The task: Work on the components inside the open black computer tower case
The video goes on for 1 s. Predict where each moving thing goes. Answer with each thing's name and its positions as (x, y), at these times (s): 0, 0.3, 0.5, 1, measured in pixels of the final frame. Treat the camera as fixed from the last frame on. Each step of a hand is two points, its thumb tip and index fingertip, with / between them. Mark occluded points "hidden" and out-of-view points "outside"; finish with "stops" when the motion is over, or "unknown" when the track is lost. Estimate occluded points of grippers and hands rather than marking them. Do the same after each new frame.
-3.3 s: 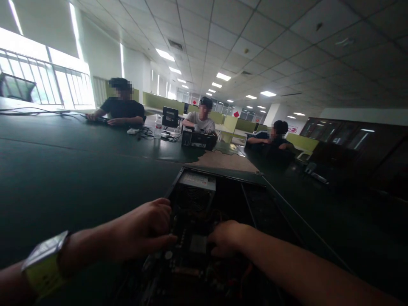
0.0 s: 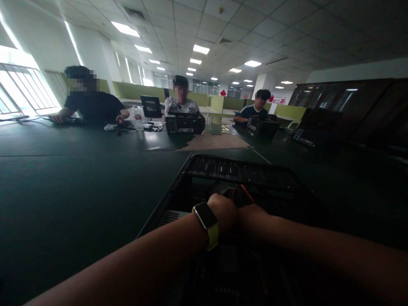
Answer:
right hand: (232, 233)/(234, 229) (238, 230)/(242, 227) (238, 228)/(240, 228) (240, 225)/(241, 227)

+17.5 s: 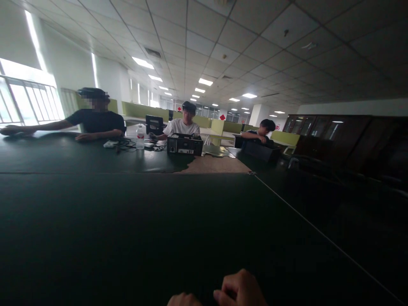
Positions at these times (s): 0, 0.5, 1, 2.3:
right hand: (216, 293)/(222, 304) (215, 294)/(224, 305) (215, 295)/outside (217, 296)/outside

